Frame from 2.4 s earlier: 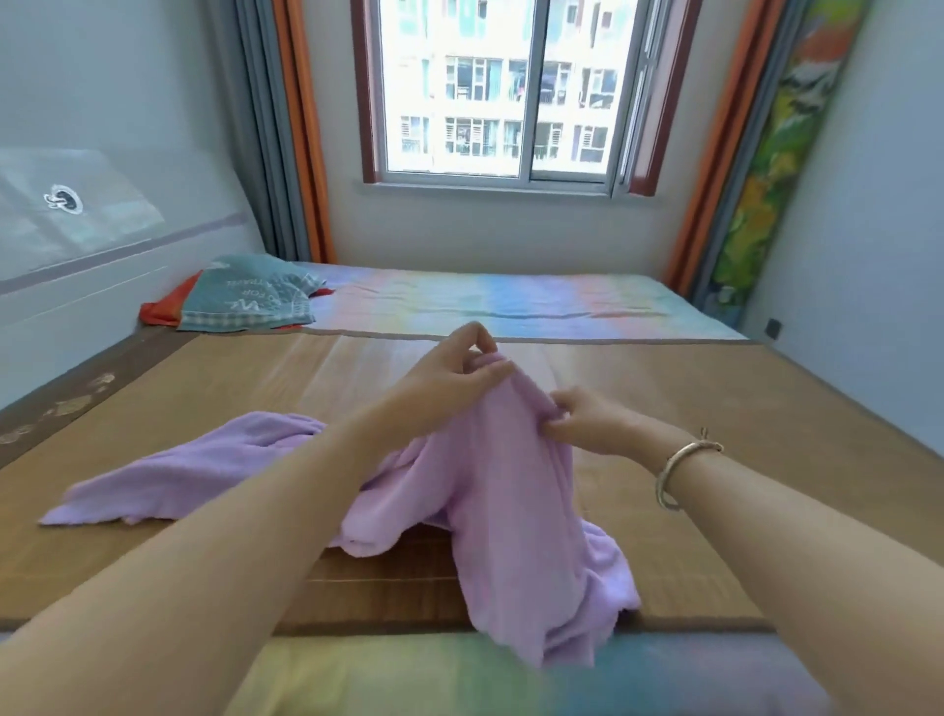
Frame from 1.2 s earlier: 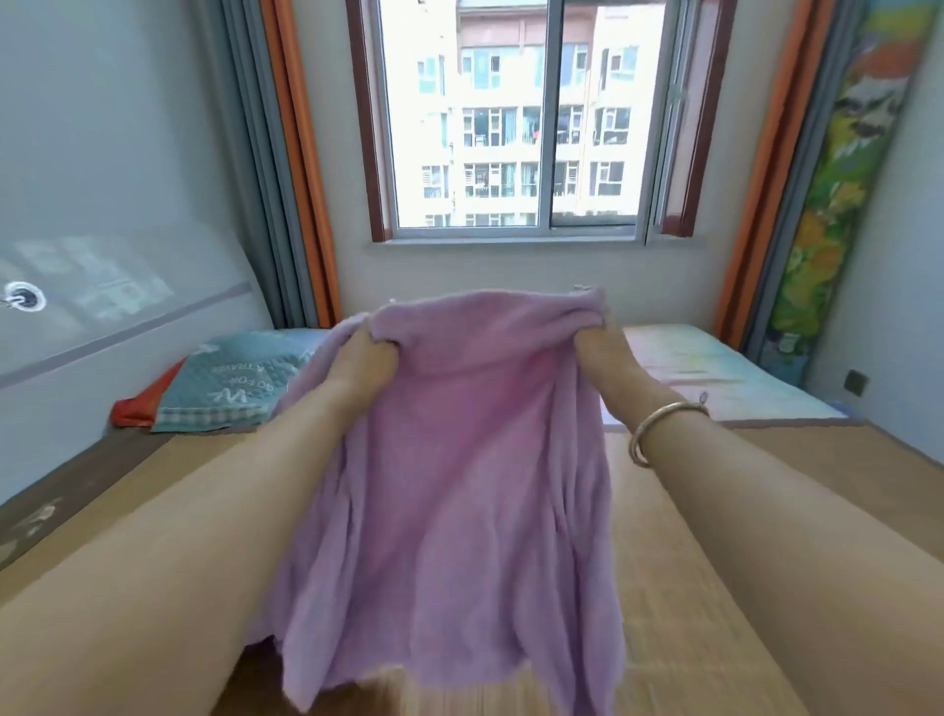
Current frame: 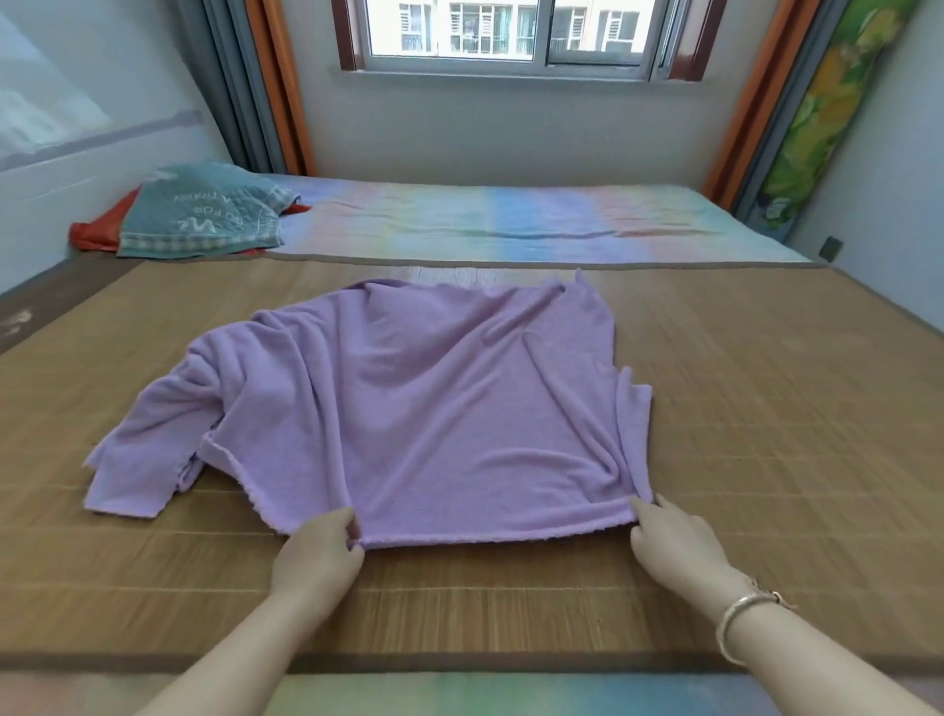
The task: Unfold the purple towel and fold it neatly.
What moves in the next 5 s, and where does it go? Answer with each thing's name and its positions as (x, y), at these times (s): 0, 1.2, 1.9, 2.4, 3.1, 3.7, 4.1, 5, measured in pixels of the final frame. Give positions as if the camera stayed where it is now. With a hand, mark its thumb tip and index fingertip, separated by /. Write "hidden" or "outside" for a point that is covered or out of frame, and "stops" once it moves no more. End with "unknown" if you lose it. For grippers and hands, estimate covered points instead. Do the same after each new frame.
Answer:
purple towel: (406, 413) (425, 407) (493, 425) (516, 424) (555, 415) (662, 394) (734, 399) (576, 411)
left hand: (351, 535)/(355, 534) (558, 461)/(527, 418) (676, 540)/(668, 493) (680, 526)/(671, 499) (679, 457)/(673, 434) (791, 425)/(761, 388) (897, 440)/(867, 398) (394, 485)/(381, 446)
right hand: (644, 521)/(634, 499) (634, 410)/(638, 416) (843, 554)/(875, 527) (819, 513)/(845, 530) (767, 477)/(761, 448) (854, 464)/(836, 427) outside (504, 470)/(491, 432)

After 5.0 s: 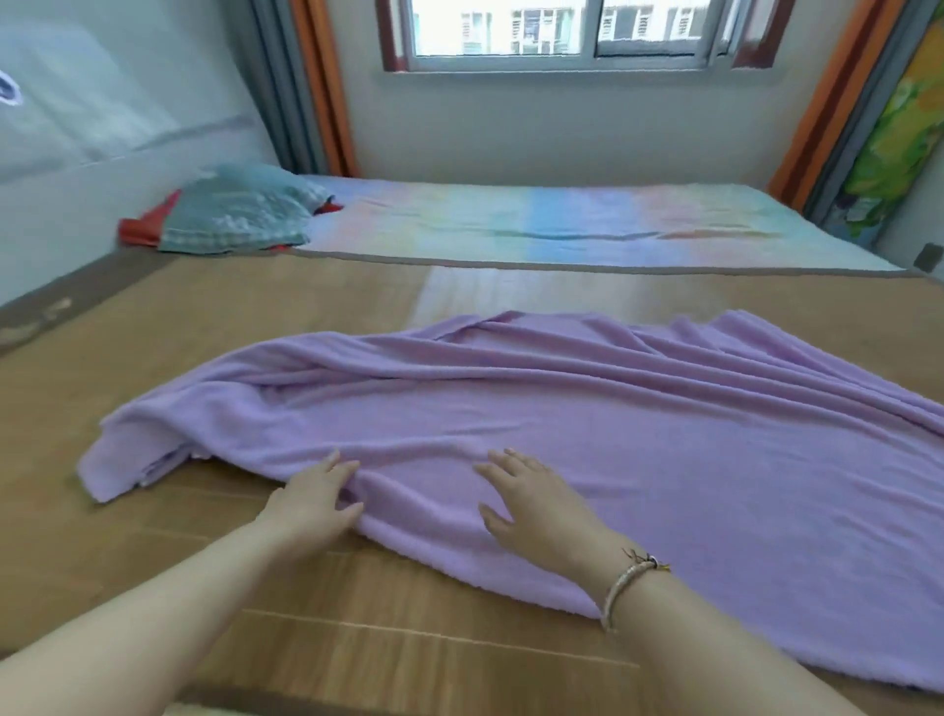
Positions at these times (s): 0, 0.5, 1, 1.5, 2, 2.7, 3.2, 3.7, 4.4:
purple towel: (575, 435) (427, 417) (379, 406) (312, 429) (296, 440) (344, 421) (368, 427) (289, 370) (289, 353)
left hand: (362, 503)/(357, 457) (236, 492)/(231, 456) (152, 426)/(126, 431) outside outside (214, 376)/(218, 367) (210, 406)/(228, 384) (211, 356)/(192, 349) (223, 305)/(217, 271)
right hand: (478, 499)/(471, 452) (309, 509)/(286, 486) (281, 458)/(293, 464) (195, 480)/(193, 501) (191, 457)/(193, 472) (336, 352)/(332, 353) (307, 384)/(314, 366) (269, 304)/(277, 309) (293, 310)/(309, 271)

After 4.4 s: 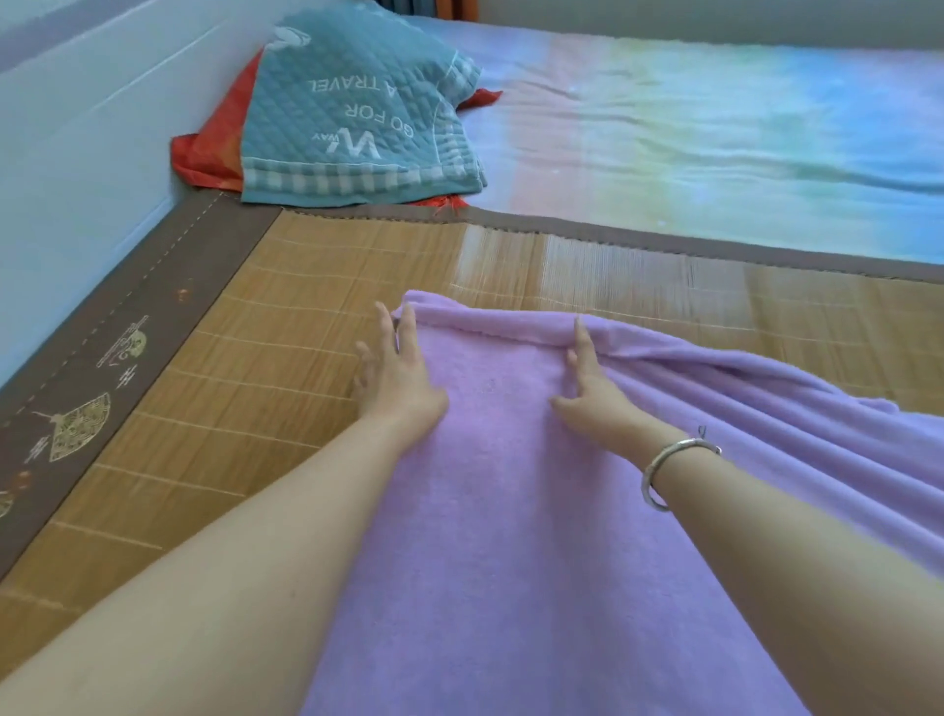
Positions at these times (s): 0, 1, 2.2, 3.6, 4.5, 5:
purple towel: (590, 517) (599, 447) outside outside outside outside
left hand: (431, 385)/(406, 307) (489, 324)/(482, 244) outside outside outside outside
right hand: (560, 399)/(579, 312) (614, 342)/(594, 274) outside outside outside outside

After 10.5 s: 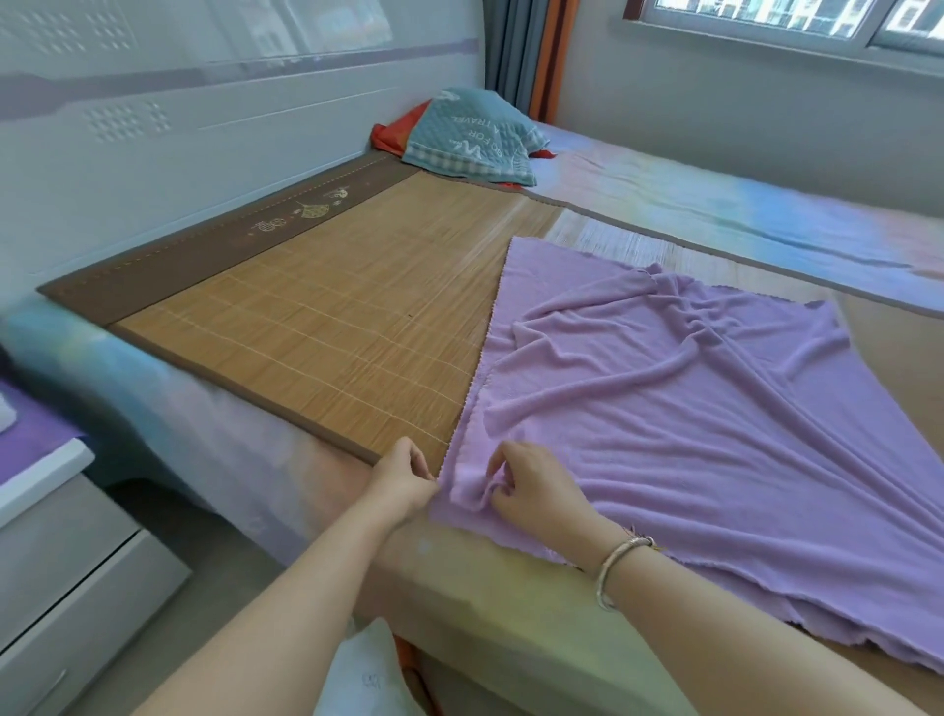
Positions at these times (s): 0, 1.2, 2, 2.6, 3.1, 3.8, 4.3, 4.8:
purple towel: (679, 421) (704, 426) (638, 343) (633, 307) (634, 303) (588, 311) (630, 317) (669, 348)
left hand: (426, 485)/(422, 473) (457, 433)/(449, 416) (569, 299)/(555, 291) (571, 296)/(560, 295) (544, 280)/(536, 280) (513, 269)/(508, 269) (519, 316)/(506, 305) (543, 305)/(543, 294)
right hand: (509, 480)/(493, 466) (577, 434)/(576, 446) (640, 281)/(637, 257) (624, 277)/(613, 280) (632, 265)/(619, 271) (532, 238)/(521, 229) (574, 266)/(554, 253) (671, 299)/(657, 289)

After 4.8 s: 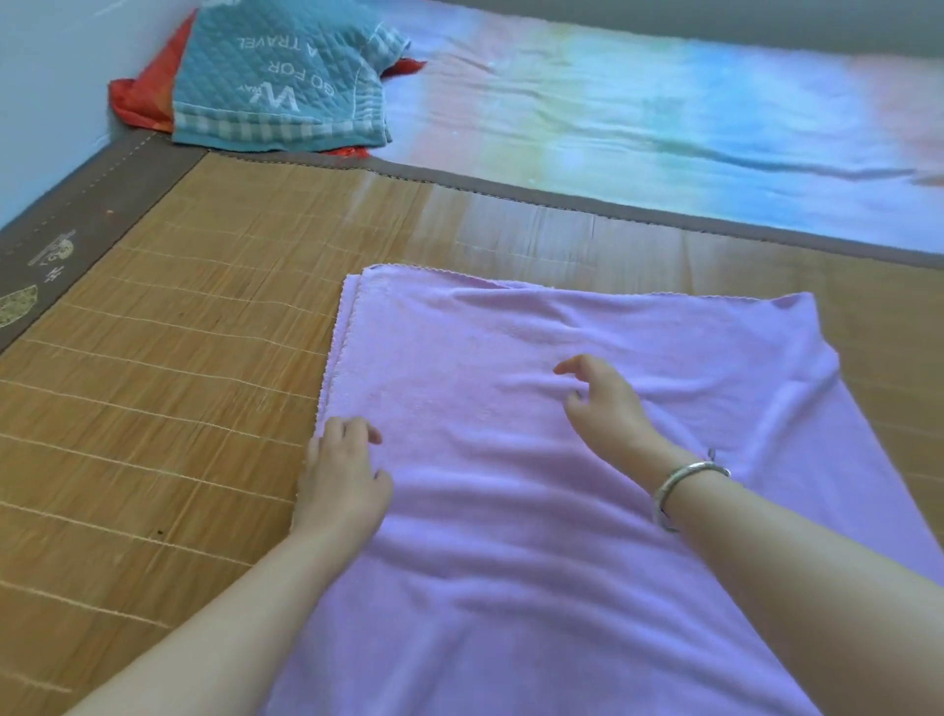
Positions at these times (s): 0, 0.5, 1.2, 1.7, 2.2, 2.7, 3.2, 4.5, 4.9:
purple towel: (575, 509) (618, 509) (629, 484) (633, 463) (649, 442) (717, 477) (787, 529) (426, 559) (435, 691)
left hand: (371, 468)/(373, 435) (624, 425)/(582, 383) (604, 398)/(568, 366) (683, 355)/(665, 322) (721, 359)/(668, 311) (808, 413)/(814, 384) (914, 507)/(897, 459) (297, 568)/(281, 517) (321, 631)/(269, 566)
right hand: (577, 391)/(556, 369) (939, 464)/(912, 453) (885, 362)/(906, 392) (866, 339)/(846, 367) (817, 316)/(826, 326) (919, 523)/(915, 526) outside (292, 698)/(359, 654) outside

